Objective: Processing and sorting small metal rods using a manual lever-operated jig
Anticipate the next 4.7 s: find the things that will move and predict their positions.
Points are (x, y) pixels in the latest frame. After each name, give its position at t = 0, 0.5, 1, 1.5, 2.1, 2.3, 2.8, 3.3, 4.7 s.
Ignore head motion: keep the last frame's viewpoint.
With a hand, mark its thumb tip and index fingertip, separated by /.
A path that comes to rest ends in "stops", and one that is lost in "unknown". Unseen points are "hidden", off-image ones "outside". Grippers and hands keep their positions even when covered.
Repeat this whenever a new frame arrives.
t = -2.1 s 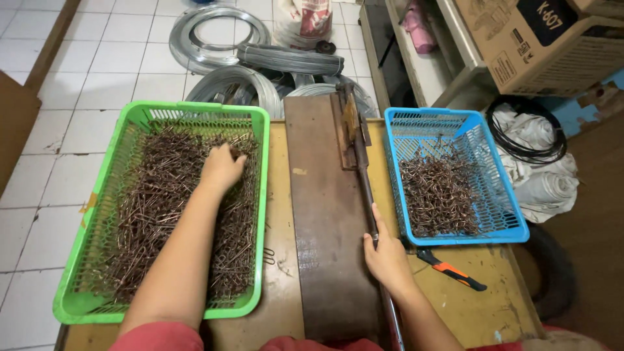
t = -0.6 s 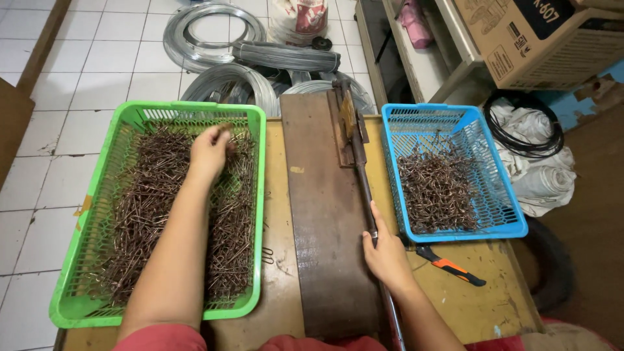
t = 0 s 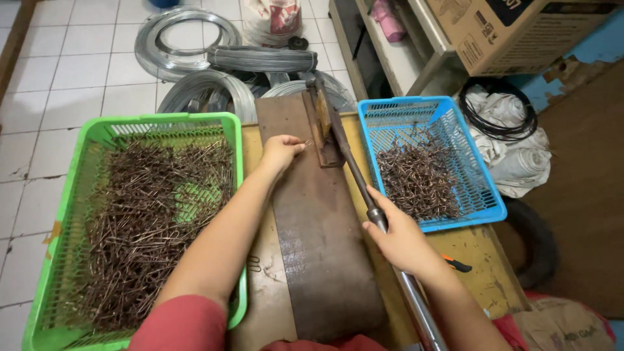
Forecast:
long steel jig lever: (375, 214) (371, 219) (369, 222) (368, 225) (365, 223) stops
small copper-colored rod: (306, 144) (322, 133) (322, 135) (320, 135) (324, 132) stops
left hand: (304, 146)/(301, 140) (319, 132)/(318, 129) (317, 134)/(314, 135) (313, 137)/(311, 131) (317, 135)/(316, 128) (317, 135)/(317, 129) (317, 125)/(312, 109) (390, 218)/(403, 189) (393, 217)/(406, 195)
right hand: (365, 225)/(365, 185) (365, 231)/(364, 192) (361, 232)/(362, 193) (360, 233)/(361, 195) (356, 229)/(357, 193) (355, 229)/(358, 194) (355, 230)/(359, 194) (350, 226)/(358, 221) (356, 228)/(366, 240)

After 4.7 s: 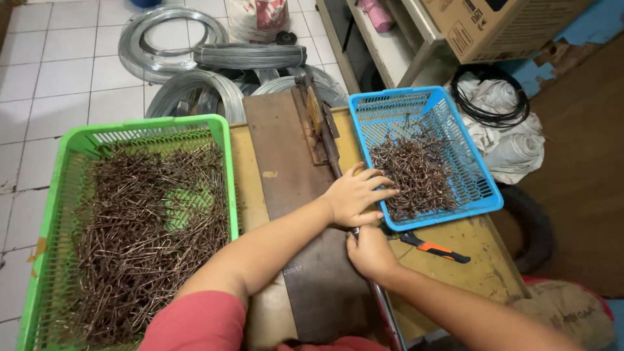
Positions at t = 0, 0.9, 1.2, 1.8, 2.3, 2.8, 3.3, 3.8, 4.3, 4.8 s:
long steel jig lever: (354, 227) (370, 199) (369, 201) (352, 228) (350, 228) (354, 228) (354, 229) (353, 229) (354, 229) (367, 208)
small copper-colored rod: (315, 134) (309, 137) (319, 161) (314, 132) (355, 153) hidden hidden hidden hidden hidden
small copper-colored rod: hidden hidden hidden hidden hidden hidden hidden hidden (226, 130) (290, 137)
left hand: (384, 217)/(396, 193) (305, 137)/(306, 134) (314, 159)/(317, 155) (310, 133)/(311, 128) (356, 150)/(352, 151) (386, 195)/(388, 175) (214, 156)/(199, 156) (207, 163)/(205, 163) (226, 132)/(222, 128) (288, 136)/(288, 138)
right hand: (347, 229)/(358, 240) (364, 214)/(361, 170) (366, 215)/(362, 170) (345, 237)/(345, 201) (343, 235)/(345, 200) (345, 231)/(352, 231) (345, 236)/(347, 200) (345, 237)/(347, 200) (345, 236)/(347, 200) (355, 216)/(353, 178)

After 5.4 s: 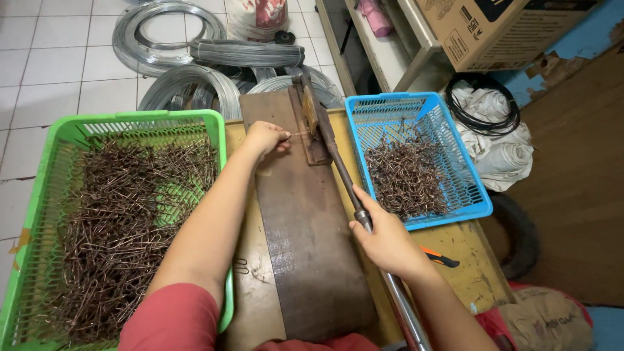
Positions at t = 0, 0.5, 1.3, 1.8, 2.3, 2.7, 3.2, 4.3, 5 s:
long steel jig lever: (363, 216) (358, 219) (356, 224) (355, 227) stops
small copper-colored rod: (297, 134) (307, 130) (306, 132) (311, 131) (313, 131) (315, 131) (315, 131) (325, 134) (325, 134)
left hand: (291, 137)/(290, 137) (305, 131)/(303, 130) (301, 133)/(298, 130) (305, 134)/(303, 128) (306, 133)/(307, 128) (307, 134)/(307, 128) (305, 133)/(307, 127) (391, 193)/(395, 164) (387, 199)/(398, 165)
right hand: (354, 225)/(352, 188) (351, 227)/(350, 191) (347, 232)/(346, 195) (347, 236)/(347, 200) (346, 236)/(347, 201) (346, 234)/(347, 200) (346, 234)/(346, 199) (342, 233)/(354, 205) (349, 241)/(351, 225)

